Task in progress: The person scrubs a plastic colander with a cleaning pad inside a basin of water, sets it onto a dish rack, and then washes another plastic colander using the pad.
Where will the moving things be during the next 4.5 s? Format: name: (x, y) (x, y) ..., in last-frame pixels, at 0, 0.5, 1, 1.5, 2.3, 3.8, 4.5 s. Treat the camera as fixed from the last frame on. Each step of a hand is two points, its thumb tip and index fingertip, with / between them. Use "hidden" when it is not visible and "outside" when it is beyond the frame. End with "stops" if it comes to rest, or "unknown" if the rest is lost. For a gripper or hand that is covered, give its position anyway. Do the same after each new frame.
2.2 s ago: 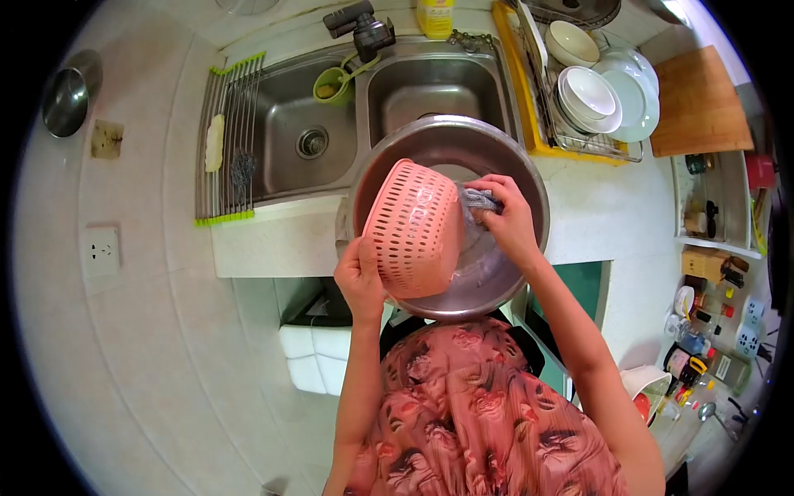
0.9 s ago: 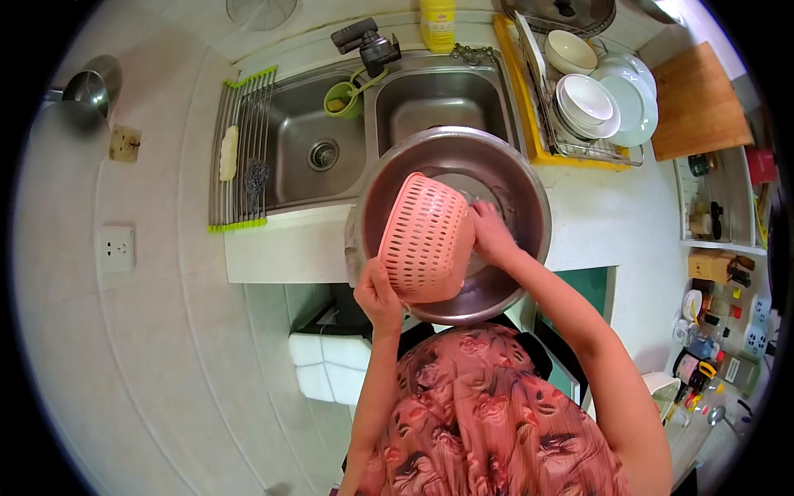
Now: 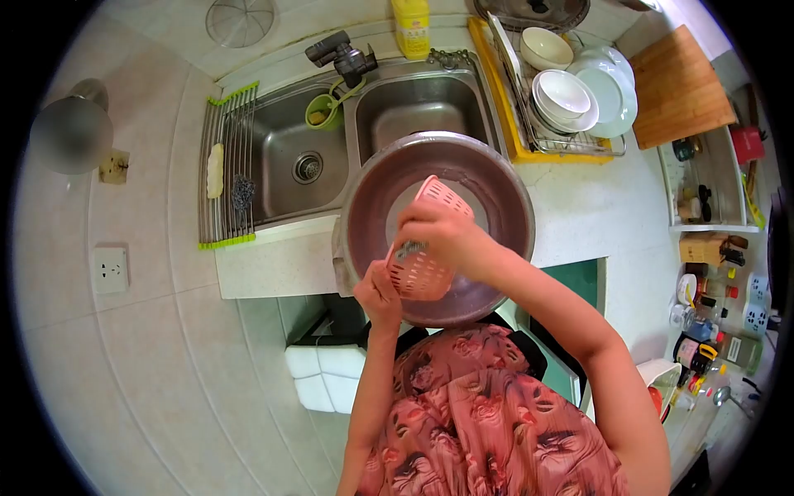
pink plastic colander: (429, 241) (424, 250) (399, 249) (407, 245) (417, 250) (409, 243) (419, 243)
gray cleaning pad: (411, 249) (416, 198) (453, 210) (457, 211) (426, 223) (469, 202) (433, 231)
left hand: (376, 262)/(387, 271) (380, 250)/(385, 238) (353, 250)/(367, 247) (362, 253)/(376, 250) (378, 251)/(383, 246) (360, 258)/(370, 253) (379, 255)/(379, 233)
right hand: (427, 232)/(411, 228) (414, 204)/(401, 194) (458, 222)/(453, 201) (453, 224)/(445, 203) (433, 217)/(424, 206) (464, 214)/(469, 203) (448, 240)/(437, 229)

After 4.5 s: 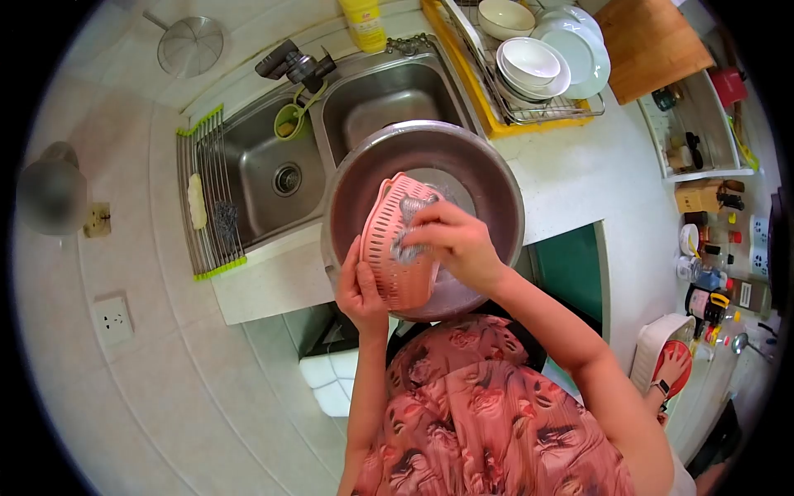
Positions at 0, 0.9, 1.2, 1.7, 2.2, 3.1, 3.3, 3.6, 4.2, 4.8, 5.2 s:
pink plastic colander: (401, 242) (422, 242) (408, 244) (384, 237) (376, 248) (390, 234) (395, 236) (397, 242) (419, 252) (410, 242) (390, 255)
gray cleaning pad: (412, 228) (433, 182) (432, 183) (445, 174) (443, 214) (401, 206) (392, 212) (376, 241) (382, 198) (441, 177) (427, 197)
left hand: (361, 262)/(358, 239) (380, 275)/(375, 251) (363, 275)/(354, 245) (363, 264)/(373, 255) (349, 276)/(359, 259) (346, 252)/(368, 252) (357, 262)/(377, 265) (355, 265)/(373, 271) (381, 236)/(381, 223) (436, 250)/(422, 215) (344, 276)/(347, 251)
right hand: (429, 234)/(415, 225) (436, 183)/(428, 170) (427, 181)/(423, 170) (447, 180)/(446, 163) (447, 225)/(449, 210) (411, 204)/(393, 191) (408, 214)/(389, 201) (385, 234)/(372, 233) (384, 193)/(377, 179) (439, 177)/(437, 172) (436, 234)/(420, 224)

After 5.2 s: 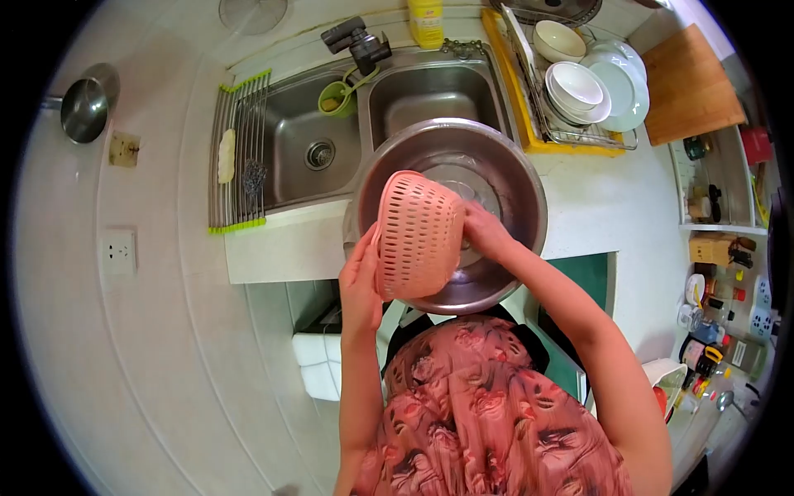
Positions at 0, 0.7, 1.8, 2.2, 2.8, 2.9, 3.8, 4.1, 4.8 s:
pink plastic colander: (419, 234) (413, 225) (445, 243) (440, 241) (450, 246) (449, 242) (412, 237) (417, 241) (419, 245)
gray cleaning pad: (462, 190) (418, 231) (450, 180) (478, 180) (427, 229) (457, 188) (468, 192) (456, 191) (461, 191)
left hand: (372, 245)/(378, 223) (372, 220)/(375, 201) (390, 248)/(393, 227) (394, 230)/(396, 221) (406, 230)/(408, 218) (406, 231)/(406, 220) (350, 233)/(367, 221) (376, 239)/(379, 226) (377, 241)/(382, 229)
right hand: (460, 230)/(447, 217) (440, 230)/(416, 223) (448, 186)/(437, 171) (484, 184)/(480, 171) (444, 219)/(436, 206) (458, 190)/(453, 178) (470, 202)/(466, 181) (459, 196)/(454, 181) (468, 200)/(463, 190)

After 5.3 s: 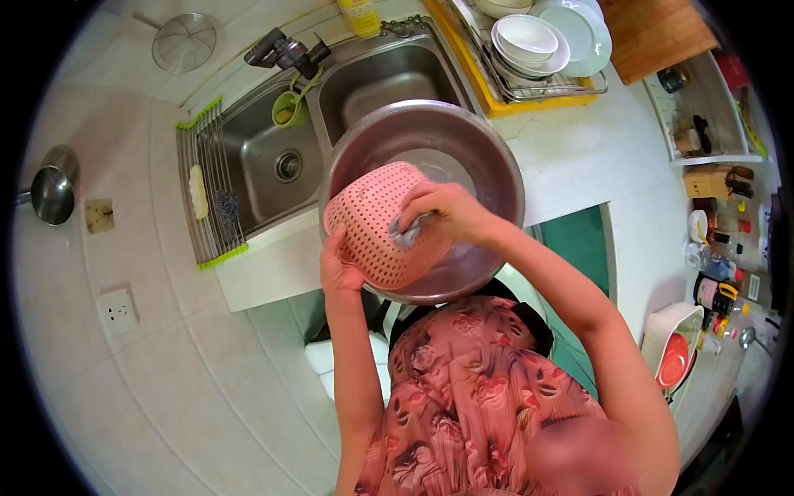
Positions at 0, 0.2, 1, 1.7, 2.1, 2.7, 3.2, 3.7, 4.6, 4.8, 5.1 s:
pink plastic colander: (385, 224) (384, 222) (390, 231) (387, 217) (376, 218) (373, 218) (401, 223) (395, 232) (373, 221) (382, 218) (382, 217)
gray cleaning pad: (404, 229) (412, 227) (437, 190) (445, 214) (450, 189) (408, 203) (407, 170) (399, 168) (423, 172) (368, 223) (356, 224)
left hand: (342, 227)/(348, 214) (342, 225)/(349, 212) (341, 238)/(346, 225) (343, 227)/(344, 213) (334, 231)/(337, 214) (320, 250)/(339, 227) (343, 259)/(368, 245) (350, 241)/(361, 225) (333, 239)/(352, 230) (338, 235)/(362, 232) (338, 235)/(361, 242)
right hand: (422, 228)/(404, 226) (430, 229)/(411, 224) (441, 182)/(432, 176) (452, 220)/(435, 208) (463, 192)/(451, 182) (419, 209)/(400, 193) (411, 179)/(401, 165) (405, 177)/(388, 165) (418, 181)/(408, 165) (388, 212)/(362, 210) (376, 211)/(352, 203)

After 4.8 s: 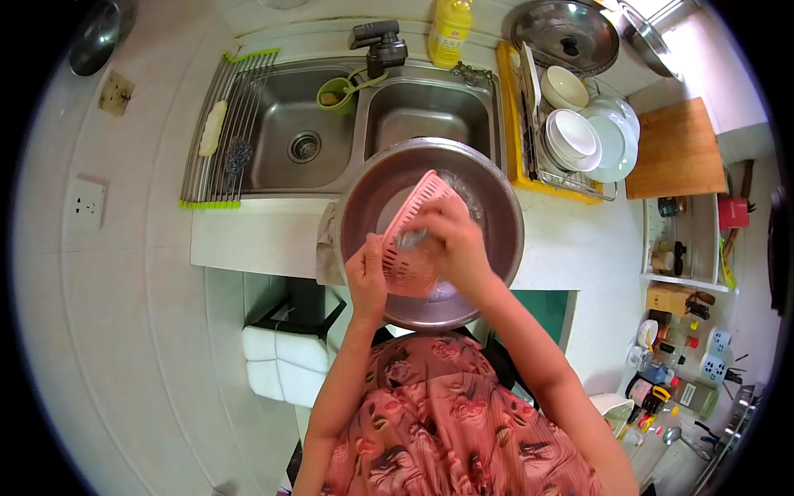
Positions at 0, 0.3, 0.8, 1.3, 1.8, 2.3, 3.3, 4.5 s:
pink plastic colander: (419, 237) (419, 237) (422, 251) (420, 222) (410, 220) (415, 215) (430, 226) (447, 239)
gray cleaning pad: (412, 237) (401, 233) (452, 194) (461, 204) (480, 211) (422, 225) (490, 233) (392, 243)
left hand: (374, 235)/(392, 242) (374, 236)/(387, 251) (389, 255)/(395, 229) (419, 268)/(409, 237) (422, 251)/(430, 232) (446, 277)/(449, 264) (464, 281)/(458, 248) (390, 251)/(384, 236)
right hand: (432, 235)/(414, 223) (423, 229)/(408, 214) (447, 195)/(443, 184) (461, 212)/(465, 195) (482, 227)/(483, 207) (436, 238)/(428, 228) (496, 232)/(495, 220) (495, 253)/(498, 228)

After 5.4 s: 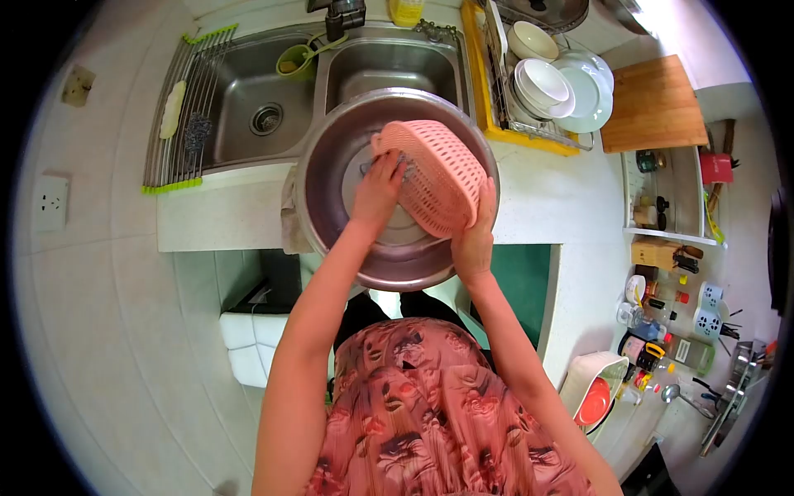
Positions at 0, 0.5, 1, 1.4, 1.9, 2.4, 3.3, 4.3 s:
pink plastic colander: (431, 177) (433, 176) (437, 174) (439, 169) (429, 167) (447, 161) (436, 174) (416, 159)
gray cleaning pad: (387, 166) (399, 166) (417, 194) (412, 198) (408, 194) (407, 182) (390, 192) (379, 206)
left hand: (395, 184)/(402, 165) (398, 204)/(407, 179) (405, 227)/(412, 201) (418, 234)/(411, 211) (408, 195)/(408, 211) (412, 188)/(412, 205) (406, 197)/(384, 196) (383, 201)/(376, 206)
right hand: (463, 213)/(487, 183) (463, 212)/(485, 180) (473, 210)/(489, 173) (480, 199)/(500, 162) (473, 213)/(503, 175) (490, 214)/(520, 174) (474, 217)/(502, 183) (495, 212)/(522, 188)

